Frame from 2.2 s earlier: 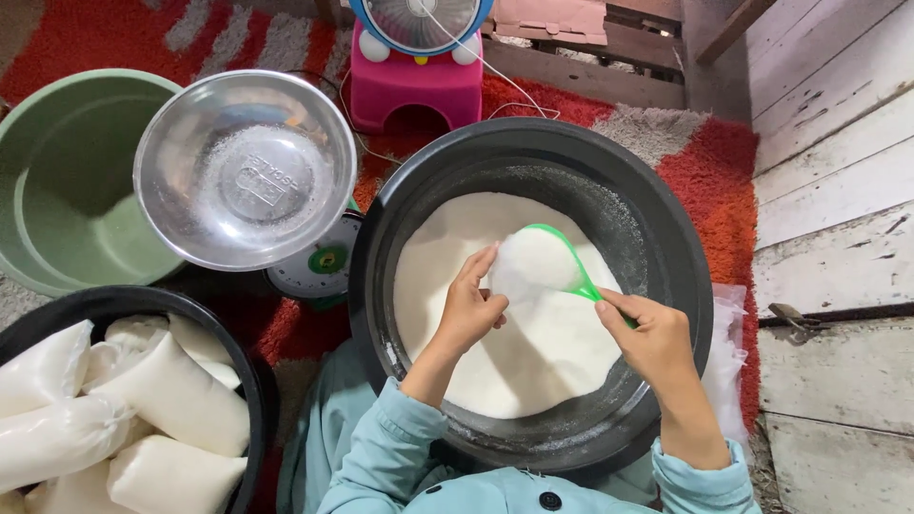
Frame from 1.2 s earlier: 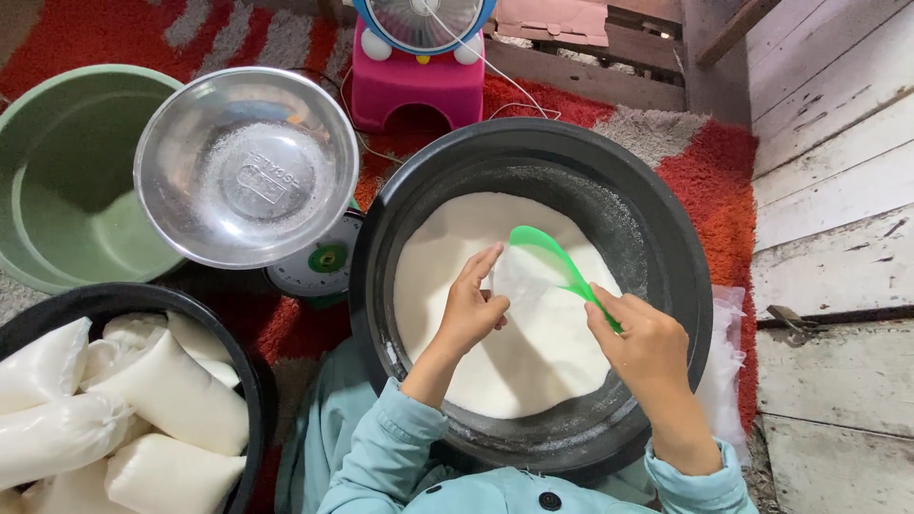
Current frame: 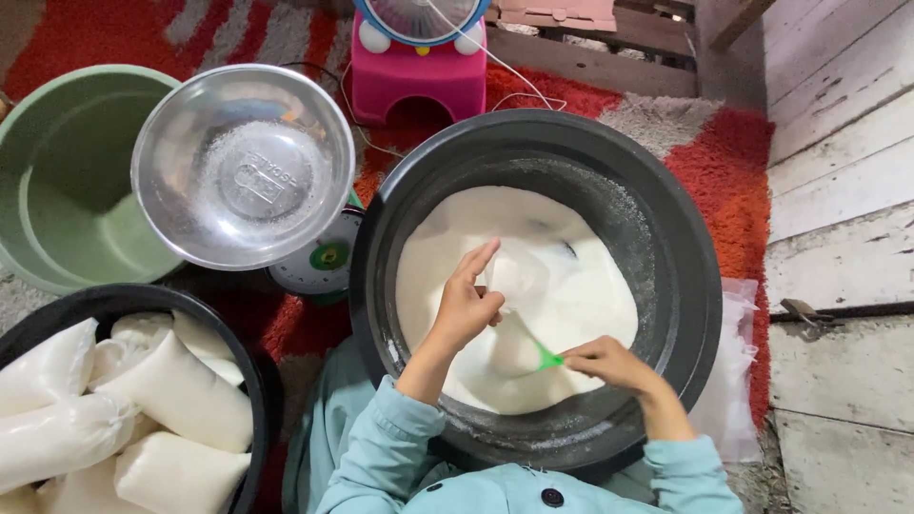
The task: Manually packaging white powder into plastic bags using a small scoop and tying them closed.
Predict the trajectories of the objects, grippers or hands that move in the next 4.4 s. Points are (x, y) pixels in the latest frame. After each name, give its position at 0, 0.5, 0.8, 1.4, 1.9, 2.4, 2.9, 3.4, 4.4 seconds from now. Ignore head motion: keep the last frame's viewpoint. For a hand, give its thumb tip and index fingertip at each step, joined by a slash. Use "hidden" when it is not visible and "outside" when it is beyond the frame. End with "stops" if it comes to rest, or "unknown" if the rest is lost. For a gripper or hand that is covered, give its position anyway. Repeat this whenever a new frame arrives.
green plastic scoop: (534, 354) (593, 278) (577, 265) (567, 261) (559, 257) (549, 260) (555, 316) (516, 369) (572, 259)
right hand: (571, 366)/(561, 362) (638, 315)/(631, 304) (617, 302)/(617, 291) (601, 304)/(601, 290) (598, 301)/(594, 288) (579, 300)/(583, 290) (581, 338)/(586, 333) (556, 377)/(549, 375) (608, 301)/(607, 289)

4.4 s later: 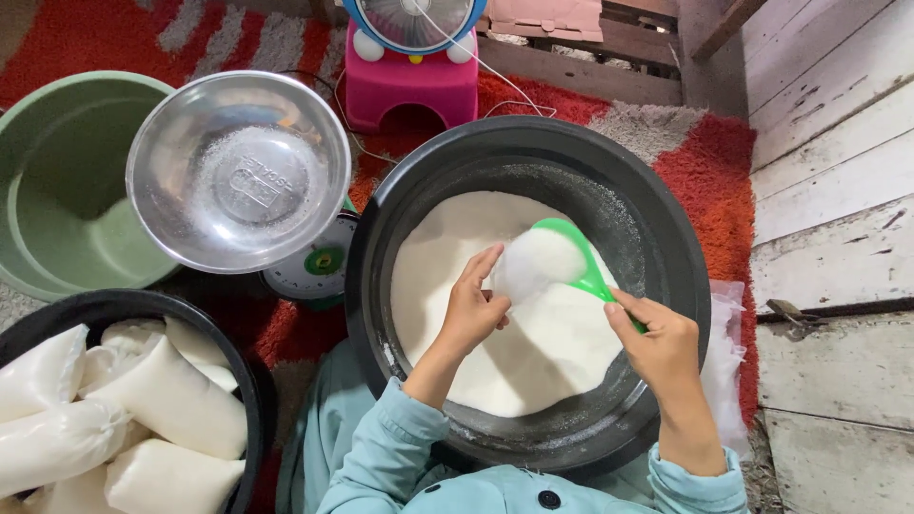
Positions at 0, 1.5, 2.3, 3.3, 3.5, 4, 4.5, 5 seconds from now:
green plastic scoop: (574, 263) (532, 289) stops
clear plastic bag of white powder: (520, 277) (520, 291) (508, 302) (596, 322) (597, 321) (573, 312) (546, 301) (407, 197)
left hand: (499, 303)/(500, 245) (497, 313)/(498, 307) (523, 297)/(521, 297) (484, 267)/(494, 290) (502, 259)/(518, 234) (492, 264)/(516, 258) (443, 262)/(478, 259) (320, 170)/(287, 132)
right hand: (610, 304)/(609, 292) (543, 295)/(551, 297) (487, 310)/(486, 276) (736, 312)/(658, 346) (727, 310)/(646, 342) (660, 279)/(603, 322) (671, 258)/(624, 298) (556, 134)/(519, 179)

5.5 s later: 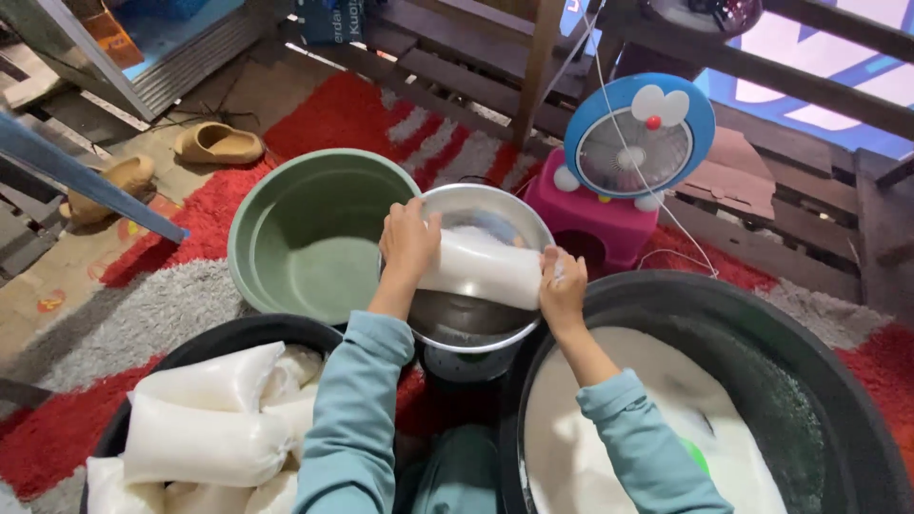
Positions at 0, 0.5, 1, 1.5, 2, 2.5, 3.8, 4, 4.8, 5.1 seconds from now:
clear plastic bag of white powder: (480, 268) (490, 267) (474, 264) (474, 264) (474, 264) (474, 264) (772, 447) (729, 498) (653, 480) (678, 500)
left hand: (437, 217)/(423, 205) (458, 258)/(457, 238) (598, 439)/(619, 414) (592, 424)/(595, 412) (590, 417)/(596, 409) (541, 357)/(545, 338) (560, 390)/(571, 354) (609, 457)/(642, 413) (638, 479)/(639, 465) (669, 492)/(655, 488)
right hand: (547, 246)/(543, 256) (536, 261)/(548, 255) (640, 414)/(649, 397) (671, 441)/(671, 460) (674, 407)/(677, 395) (548, 326)/(575, 278) outside/(889, 472) (816, 480)/(741, 488) (676, 481)/(667, 434) (701, 488)/(682, 456)

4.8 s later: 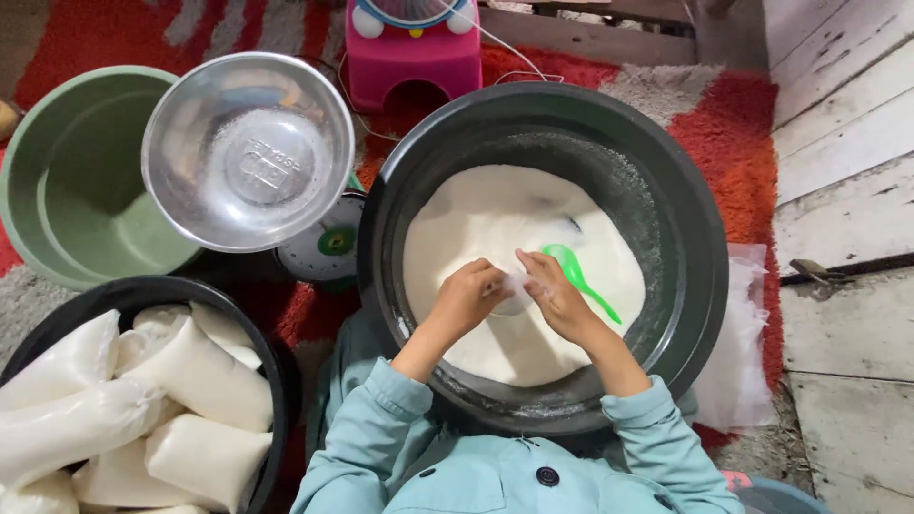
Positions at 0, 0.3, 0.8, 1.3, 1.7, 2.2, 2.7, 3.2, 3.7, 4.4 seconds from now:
clear plastic bag of white powder: (513, 291) (529, 297) (529, 300) (531, 300) (522, 303) (523, 299) (529, 300) (526, 298) (528, 296) (542, 293)
left hand: (505, 297)/(502, 285) (522, 294)/(510, 296) (511, 286)/(508, 294) (514, 301)/(530, 293) (511, 306)/(500, 293) (499, 294)/(490, 284) (504, 298)/(506, 288) (504, 293)/(496, 287) (502, 296)/(488, 293) (531, 293)/(549, 282)
right hand: (524, 283)/(517, 249) (542, 279)/(526, 260) (550, 291)/(546, 292) (561, 284)/(552, 287) (549, 305)/(539, 290) (559, 302)/(573, 300) (565, 300)/(578, 298) (567, 300)/(587, 299) (576, 305)/(584, 309) (568, 286)/(582, 273)

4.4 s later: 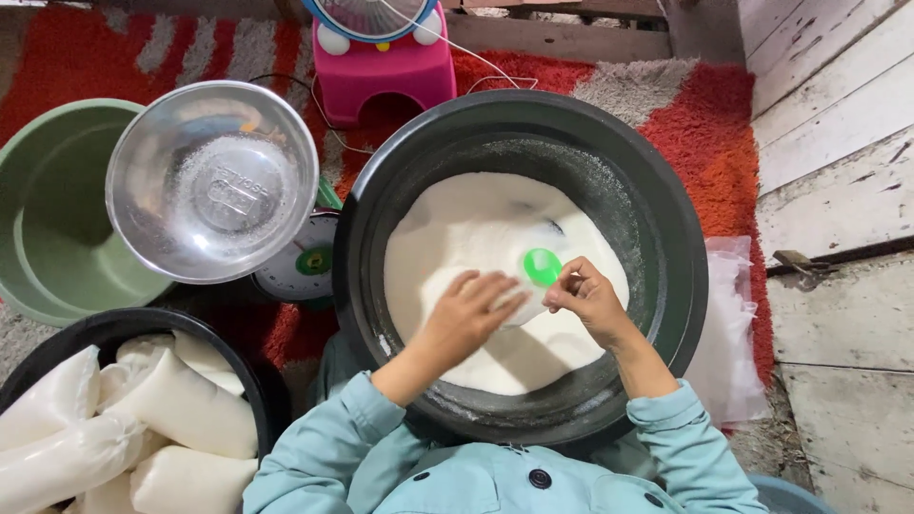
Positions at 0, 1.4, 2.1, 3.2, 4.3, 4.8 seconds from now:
clear plastic bag of white powder: (520, 303) (516, 313) (510, 313) (495, 316) (502, 326) (494, 328)
left hand: (508, 304)/(524, 293) (505, 313)/(516, 285) (487, 305)/(495, 300) (485, 302)/(488, 310) (497, 332)/(493, 289) (488, 324)/(483, 318)
right hand: (547, 293)/(561, 279) (532, 304)/(527, 300) (531, 312)/(541, 317) (512, 297)/(504, 309) (507, 315)/(506, 308) (493, 322)/(494, 321)

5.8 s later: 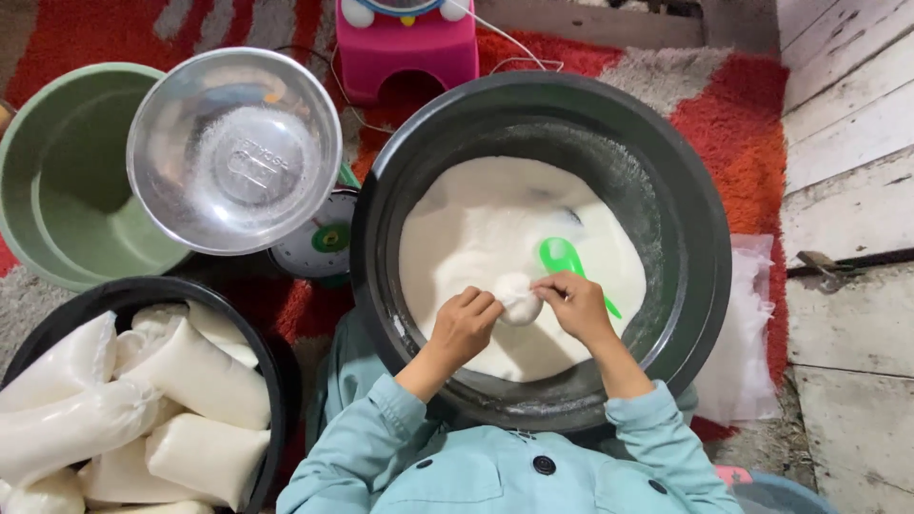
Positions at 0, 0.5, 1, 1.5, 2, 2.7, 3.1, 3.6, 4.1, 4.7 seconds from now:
left hand: (497, 301)/(496, 313) (513, 305)/(502, 304) (513, 292)/(501, 301) (506, 297)/(504, 306) (516, 291)/(524, 301) (516, 305)/(509, 284) (515, 304)/(501, 301) (513, 303)/(507, 302) (518, 304)/(515, 305) (520, 311)/(509, 318)
right hand: (536, 294)/(534, 289) (529, 295)/(523, 275) (527, 268)/(521, 277) (526, 278)/(522, 281) (532, 277)/(528, 279) (519, 305)/(517, 305) (523, 298)/(523, 292) (526, 299)/(531, 301) (523, 301)/(521, 305) (539, 300)/(532, 296)

